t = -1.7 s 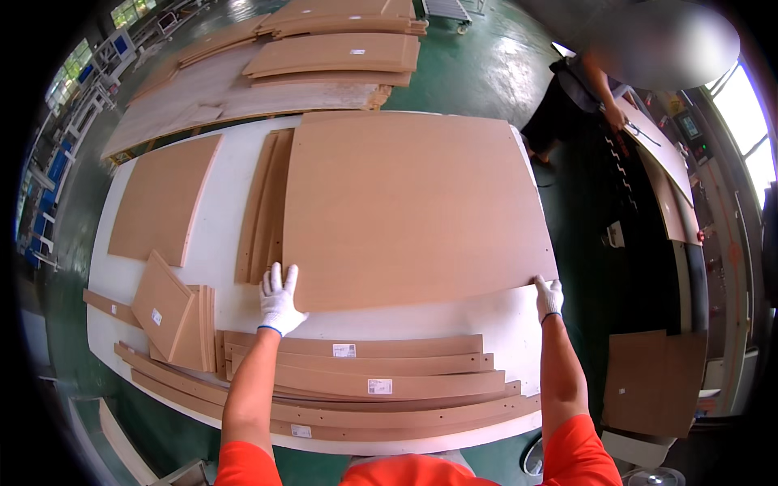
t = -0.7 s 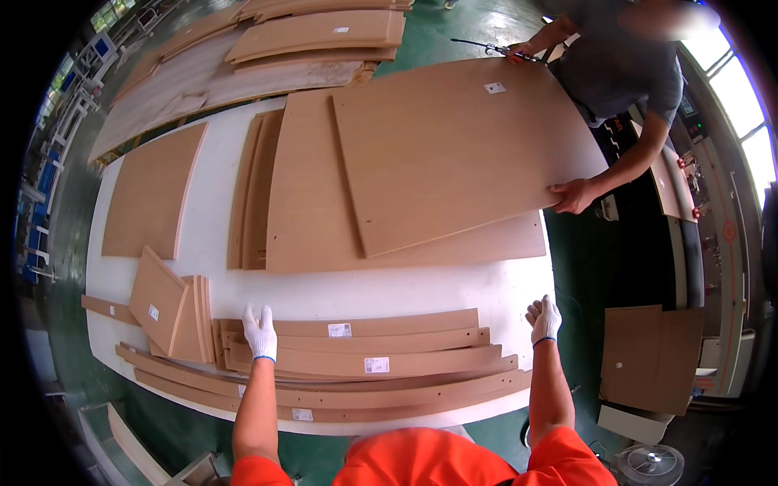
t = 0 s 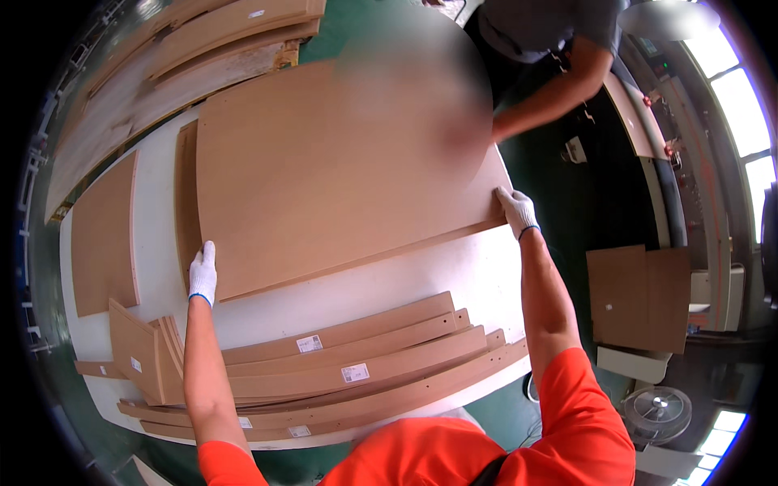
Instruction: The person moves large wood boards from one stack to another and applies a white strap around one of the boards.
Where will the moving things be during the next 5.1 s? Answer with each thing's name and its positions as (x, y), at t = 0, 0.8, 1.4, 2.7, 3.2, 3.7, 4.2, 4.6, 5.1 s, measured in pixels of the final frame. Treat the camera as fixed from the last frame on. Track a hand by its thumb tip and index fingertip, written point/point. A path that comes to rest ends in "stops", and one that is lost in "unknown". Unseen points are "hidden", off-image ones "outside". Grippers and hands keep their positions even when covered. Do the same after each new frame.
bundle of large brown wood boards: (344, 170) (338, 197) (352, 266) (373, 304) (350, 323) (273, 423) outside outside outside
left hand: (208, 241)/(207, 244) (198, 289)/(202, 301) (211, 345)/(233, 349) (223, 326)/(237, 323) (233, 416)/(245, 398) outside outside outside outside
right hand: (498, 188)/(501, 200) (488, 254)/(486, 258) (515, 264)/(505, 271) (510, 227)/(494, 230) (515, 242)/(494, 237) (312, 354)/(312, 318) (150, 448)/(143, 425) outside/(157, 480) outside

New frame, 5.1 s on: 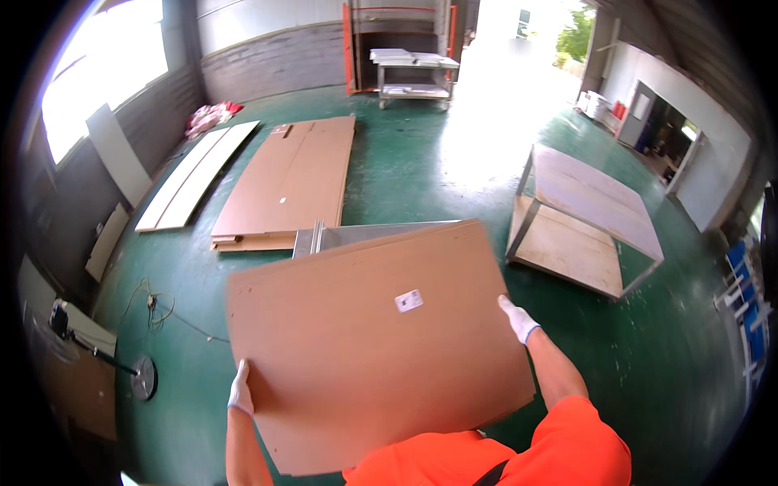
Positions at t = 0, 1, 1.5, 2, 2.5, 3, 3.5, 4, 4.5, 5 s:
bundle of large brown wood boards: (374, 344) (402, 345) (406, 324) (409, 324) (406, 332) (414, 333) (409, 336) (409, 332) (412, 338) (416, 341)
left hand: (243, 362)/(257, 363) (389, 453)/(396, 448) (350, 430)/(314, 441) (339, 400)/(331, 402) (327, 396)/(330, 398) (324, 389)/(331, 395) (331, 384)/(326, 383) (328, 382)/(321, 383) (331, 399)/(324, 396) (336, 404)/(334, 411)
right hand: (502, 301)/(498, 309) (406, 241)/(413, 233) (484, 317)/(502, 291) (503, 382)/(509, 375) (510, 364)/(492, 375) (515, 356)/(501, 370) (505, 367)/(509, 374) (499, 390)/(519, 384) (509, 396)/(521, 393) (513, 361)/(507, 371)

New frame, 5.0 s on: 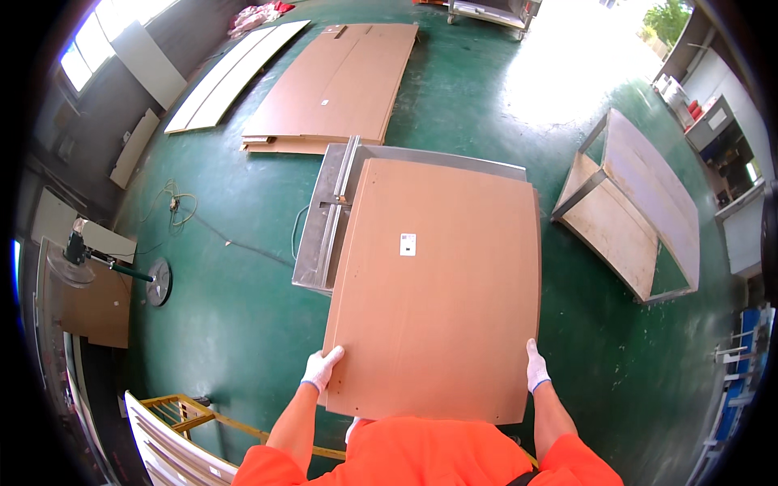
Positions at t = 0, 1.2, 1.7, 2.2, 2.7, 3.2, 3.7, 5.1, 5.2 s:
bundle of large brown wood boards: (440, 289) (409, 314) (439, 284) (448, 279) stops
white plastic strap: hidden (534, 240) (558, 206) (545, 246) (531, 203) (424, 206) (462, 195) (425, 197) (421, 196)
left hand: (342, 349)/(338, 351) (306, 365)/(308, 371) (465, 223)/(453, 194) unknown
right hand: (531, 341)/(521, 346) (540, 234)/(537, 236) (532, 220)/(532, 223) (581, 235)/(582, 237) (486, 177)/(482, 164) (443, 208)/(444, 201) (532, 224)/(535, 229) (487, 215)/(497, 221) (492, 212)/(500, 210)

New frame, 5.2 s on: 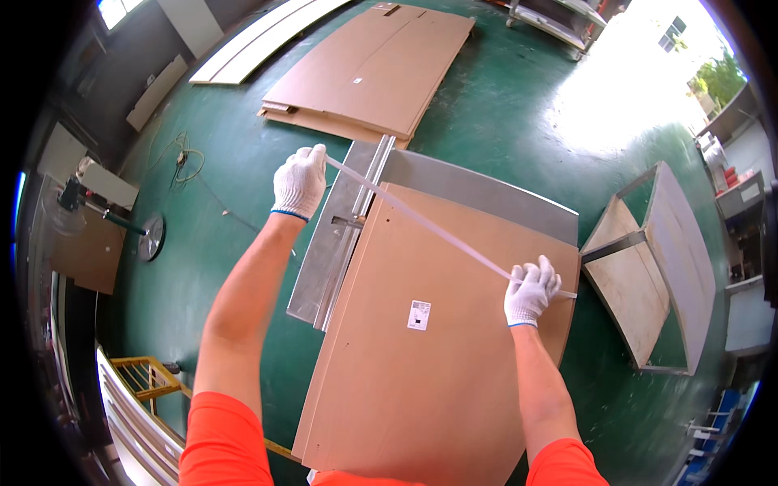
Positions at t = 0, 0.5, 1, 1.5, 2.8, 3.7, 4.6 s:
bundle of large brown wood boards: (450, 350) (450, 350) (450, 350) (443, 348) (447, 358) (478, 195) (487, 190)
white plastic strap: (438, 231) (447, 244) (455, 259) (473, 248) (500, 107) stops
white plastic strap: hidden hidden hidden hidden hidden (588, 301) (557, 296)
left hand: (322, 158)/(321, 151) (327, 195)/(329, 192) (347, 232)/(339, 222) (327, 417)/(319, 406) (312, 434)/(323, 426) (379, 265)/(378, 278) (379, 256)/(349, 255)
right hand: (519, 268)/(528, 267) (524, 270)/(530, 267) (521, 267)/(531, 262) (514, 273)/(543, 261) (511, 442)/(504, 454) (555, 283)/(561, 298) (580, 292)/(581, 290)

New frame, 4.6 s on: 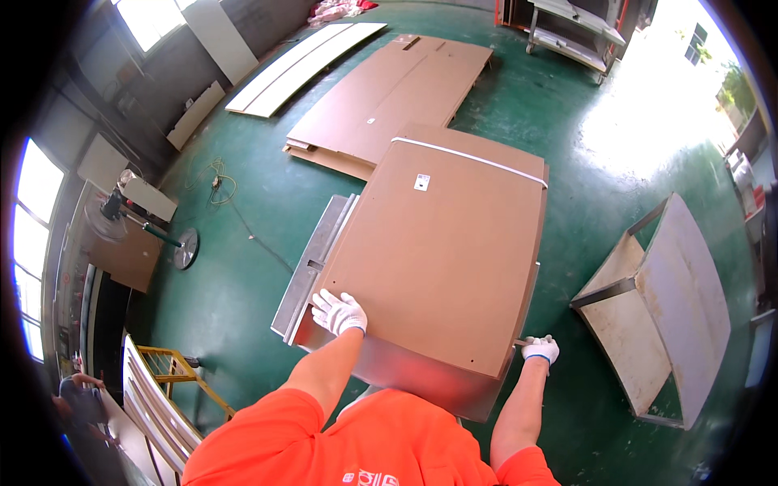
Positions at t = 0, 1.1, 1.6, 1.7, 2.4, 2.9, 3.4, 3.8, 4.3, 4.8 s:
white plastic strap: (523, 343) (392, 300) (379, 297) (370, 292) (374, 290) (391, 301) (405, 312) (417, 312) stops
left hand: (344, 296)/(320, 292) (355, 313)/(333, 297) (288, 240)/(286, 240) (274, 226)/(272, 219) (289, 238)/(295, 233) (318, 263)/(320, 265) (374, 324)/(373, 335) (355, 309)/(362, 320) (365, 314)/(373, 328) (359, 327)/(365, 342)
right hand: (550, 340)/(549, 339) (412, 308)/(413, 298) (413, 308)/(416, 300) (413, 307)/(417, 298) (417, 311)/(421, 299) (411, 309)/(416, 298) (398, 314)/(411, 298) (429, 362)/(442, 344) (591, 433)/(594, 431) (612, 304)/(614, 299)

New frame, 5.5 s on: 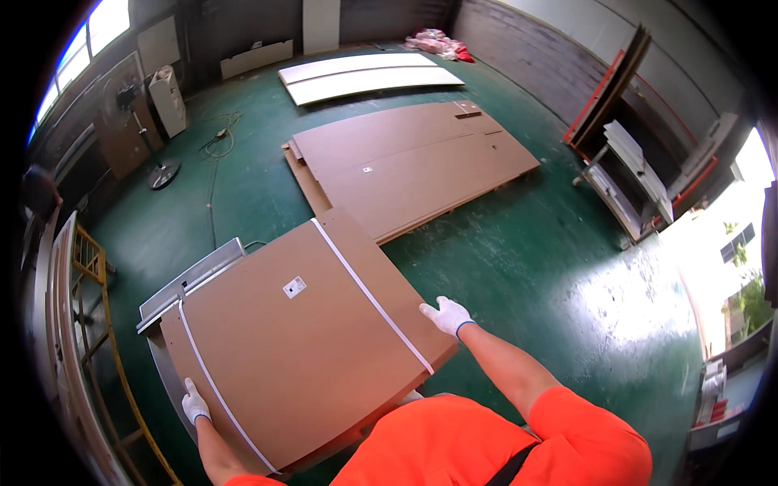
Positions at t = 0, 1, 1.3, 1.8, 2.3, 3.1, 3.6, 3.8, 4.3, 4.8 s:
bundle of large brown wood boards: (306, 346) (363, 283) (393, 232) (412, 212) (399, 207) (378, 201) stops
left hand: (187, 378)/(196, 397) (231, 371)/(246, 391) (263, 288)/(274, 318) (322, 241)/(322, 267) (329, 234)/(333, 252) (350, 268)/(353, 286) (355, 259)/(361, 262) (355, 258)/(361, 262) (371, 262)/(364, 275) (434, 289)/(436, 297)
right hand: (423, 307)/(441, 300) (410, 215)/(416, 232) (437, 178)/(439, 195) (459, 184)/(464, 197) (445, 188)/(451, 200) (448, 205)/(458, 216) unknown

